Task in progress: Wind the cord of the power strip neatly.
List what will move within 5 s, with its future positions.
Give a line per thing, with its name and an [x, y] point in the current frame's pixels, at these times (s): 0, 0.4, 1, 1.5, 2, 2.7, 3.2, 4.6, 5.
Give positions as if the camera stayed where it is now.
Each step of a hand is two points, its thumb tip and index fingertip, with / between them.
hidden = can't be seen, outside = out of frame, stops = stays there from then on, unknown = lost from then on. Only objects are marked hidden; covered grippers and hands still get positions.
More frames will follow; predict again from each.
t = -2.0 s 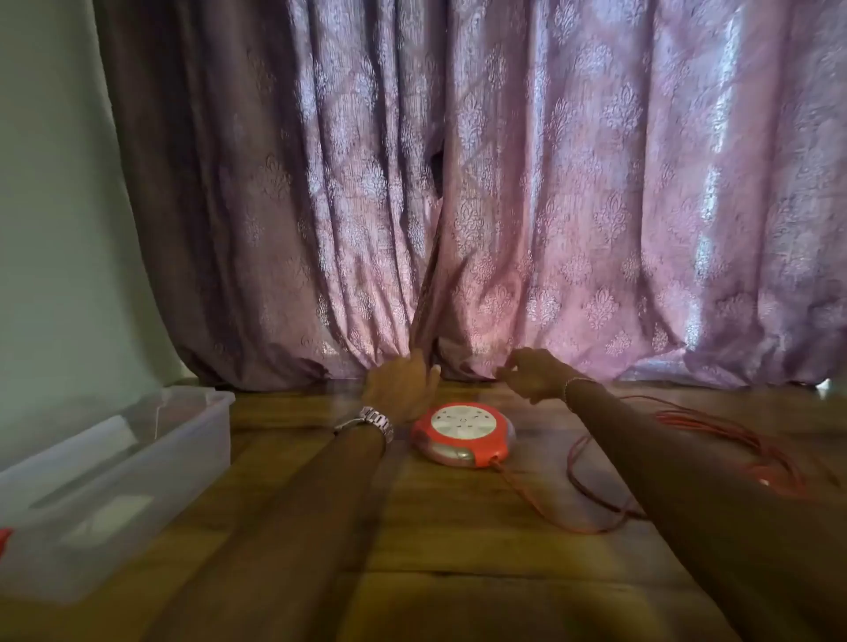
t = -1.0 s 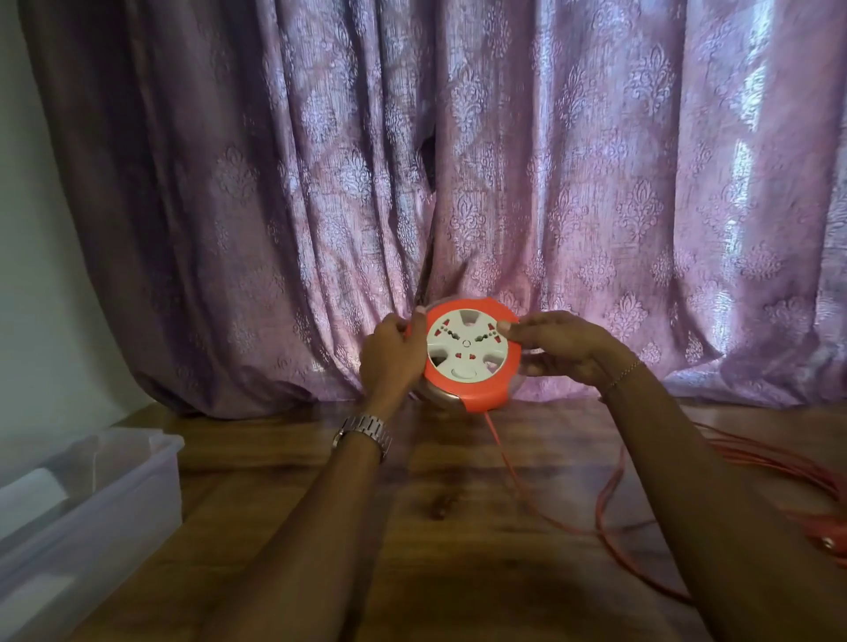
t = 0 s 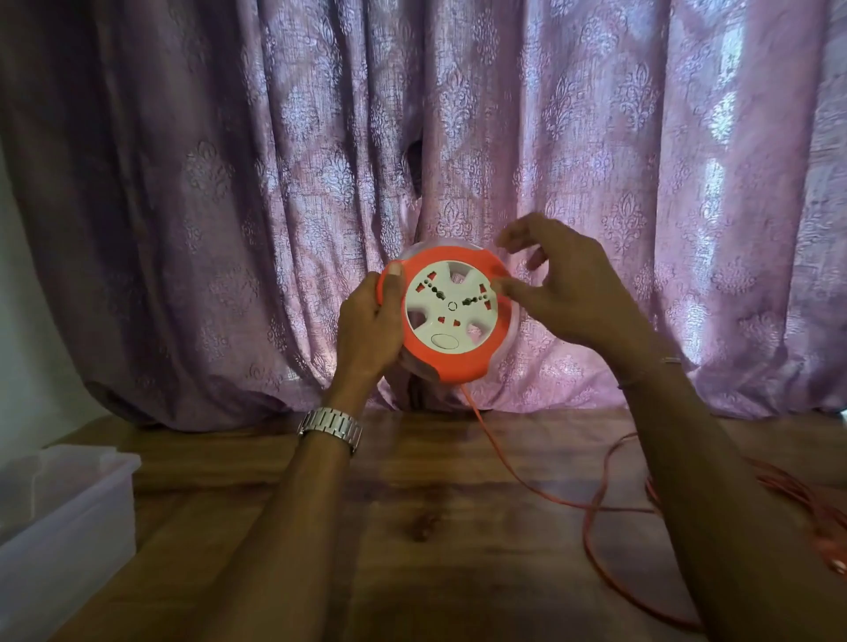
left hand: [397, 257]/[399, 301] [404, 253]/[412, 292] [404, 253]/[409, 295] [404, 256]/[411, 296] [408, 256]/[417, 293] [410, 253]/[411, 293] [409, 253]/[413, 293] [404, 256]/[422, 278] [406, 257]/[418, 284]
right hand: [490, 286]/[502, 247] [474, 333]/[423, 309] [444, 304]/[465, 267] [473, 327]/[425, 303] [448, 305]/[467, 277] [434, 320]/[456, 259] [487, 325]/[438, 311] [480, 333]/[424, 306] [433, 322]/[457, 266]

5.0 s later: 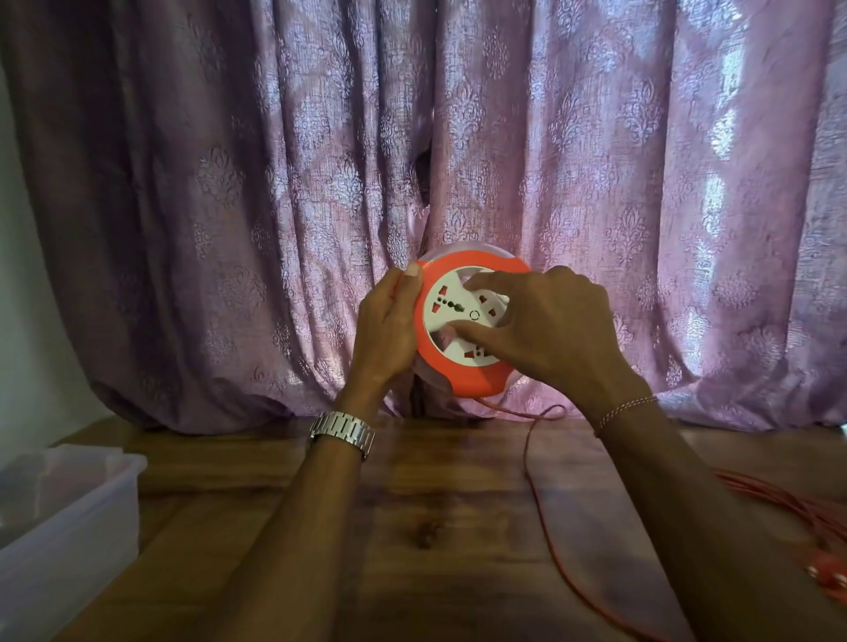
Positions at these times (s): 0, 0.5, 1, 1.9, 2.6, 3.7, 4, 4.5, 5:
right hand: [442, 328]/[465, 274] [498, 350]/[439, 335] [444, 332]/[465, 276] [455, 351]/[446, 287] [507, 356]/[442, 342] [496, 353]/[432, 328] [471, 344]/[425, 308] [475, 315]/[470, 291] [480, 337]/[433, 333]

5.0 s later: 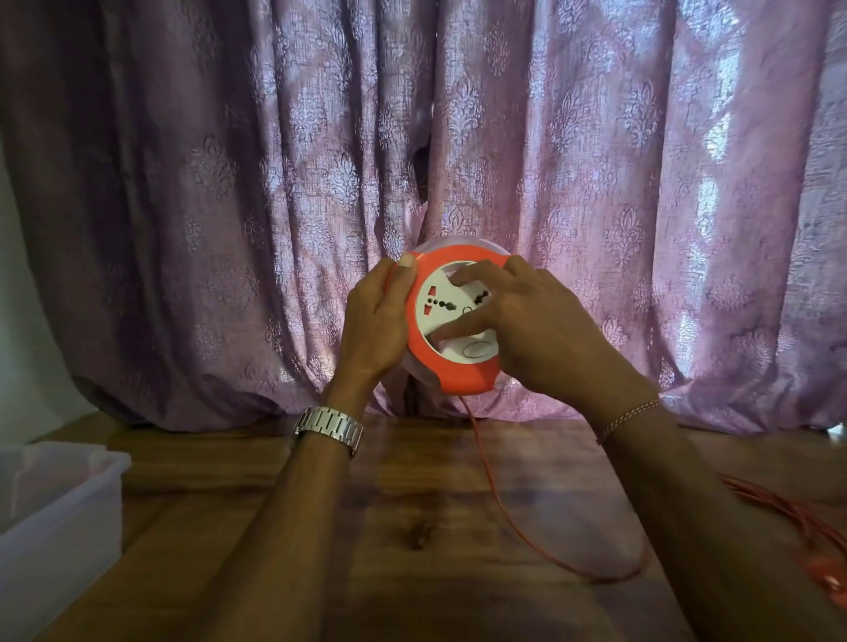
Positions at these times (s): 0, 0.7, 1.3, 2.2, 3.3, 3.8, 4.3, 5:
orange and white round power strip reel with cord: [461, 316] [464, 318] [466, 320] [468, 319] [472, 324] [473, 324] [471, 324] [478, 330]
left hand: [411, 251]/[417, 282] [417, 253]/[418, 290] [418, 257]/[423, 293] [418, 254]/[425, 289] [425, 257]/[420, 299] [422, 260]/[417, 304] [420, 261]/[419, 302] [431, 262]/[424, 301]
right hand: [479, 336]/[431, 331] [475, 314]/[470, 286] [479, 340]/[430, 311] [501, 336]/[442, 320] [497, 352]/[438, 340] [448, 347]/[448, 278] [475, 321]/[470, 305] [455, 354]/[451, 289]

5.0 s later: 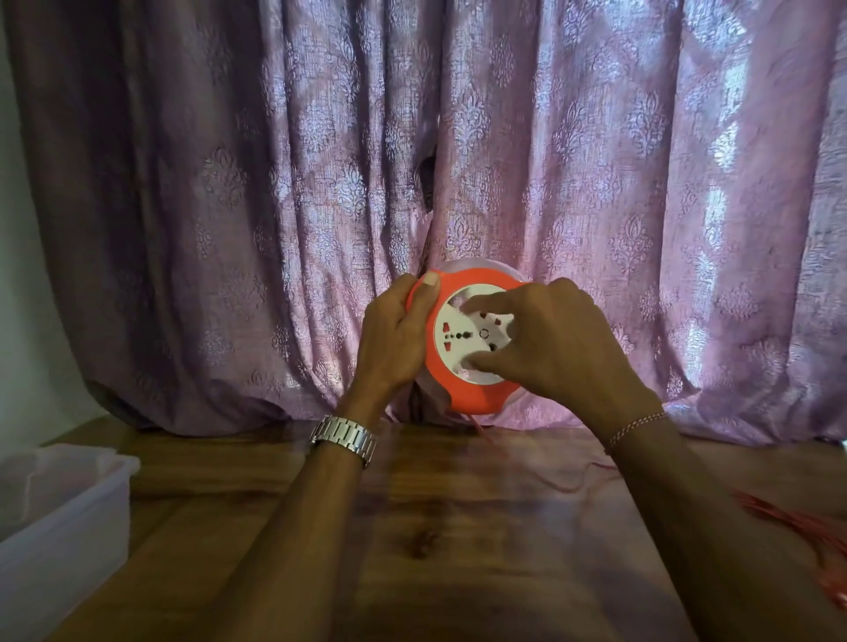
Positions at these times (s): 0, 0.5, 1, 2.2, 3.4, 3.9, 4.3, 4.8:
left hand: [434, 271]/[428, 308] [427, 265]/[425, 309] [432, 267]/[427, 308] [425, 267]/[421, 310] [427, 266]/[420, 309] [420, 264]/[421, 301] [425, 263]/[429, 302] [416, 260]/[422, 297]
right hand: [458, 362]/[454, 297] [474, 332]/[478, 305] [489, 356]/[436, 320] [460, 357]/[445, 293] [444, 352]/[451, 281] [493, 341]/[450, 333] [475, 347]/[433, 307] [450, 327]/[476, 289]

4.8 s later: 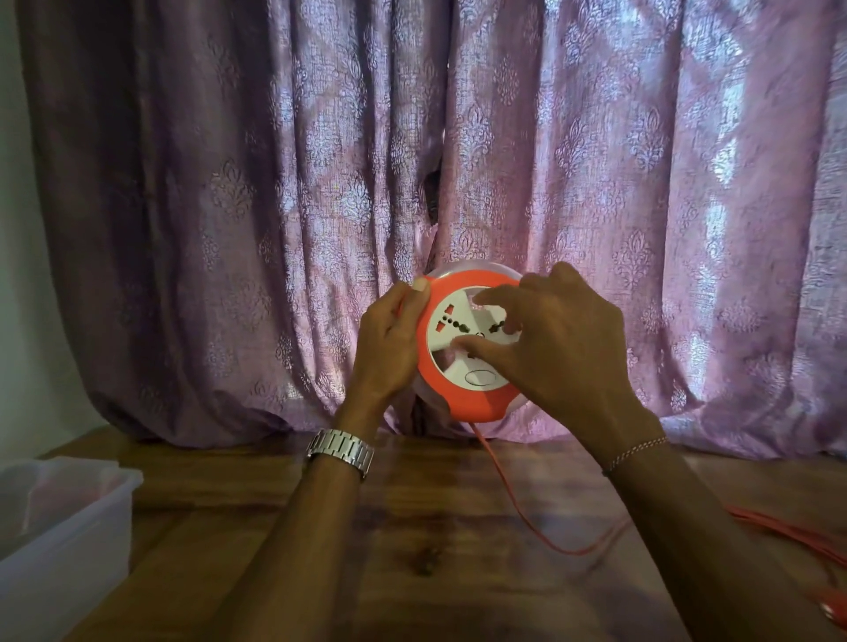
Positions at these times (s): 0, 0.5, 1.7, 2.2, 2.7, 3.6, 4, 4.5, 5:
right hand: [457, 341]/[483, 304] [484, 358]/[439, 350] [493, 375]/[448, 362] [446, 354]/[463, 289] [503, 357]/[461, 351] [447, 356]/[463, 293] [510, 370]/[453, 366] [474, 369]/[442, 317] [465, 350]/[475, 304]

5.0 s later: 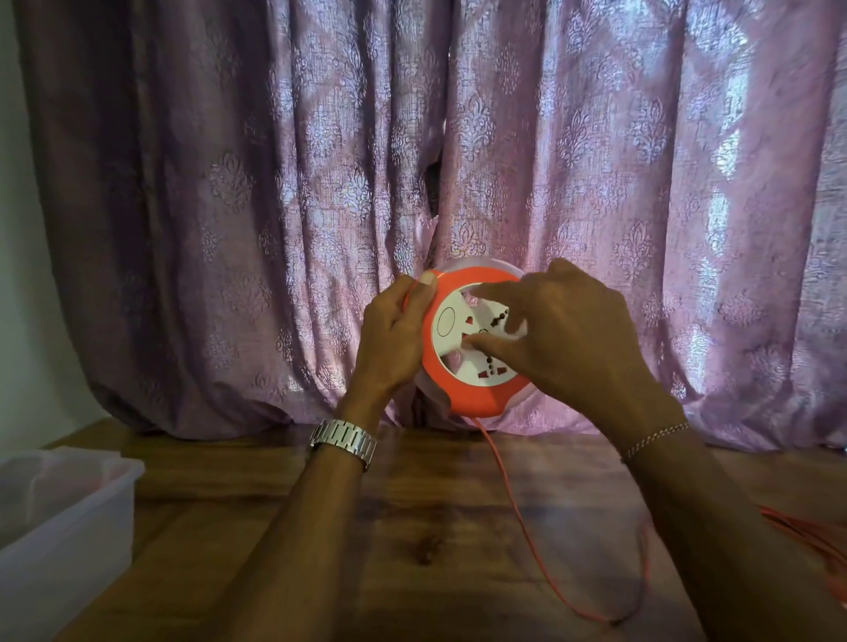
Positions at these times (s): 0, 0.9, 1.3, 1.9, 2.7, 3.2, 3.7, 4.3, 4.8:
right hand: [465, 340]/[475, 295] [452, 355]/[468, 289] [484, 332]/[477, 309] [494, 356]/[443, 345] [506, 343]/[472, 331] [484, 366]/[438, 321] [457, 330]/[472, 285] [499, 359]/[450, 352] [461, 362]/[449, 299]

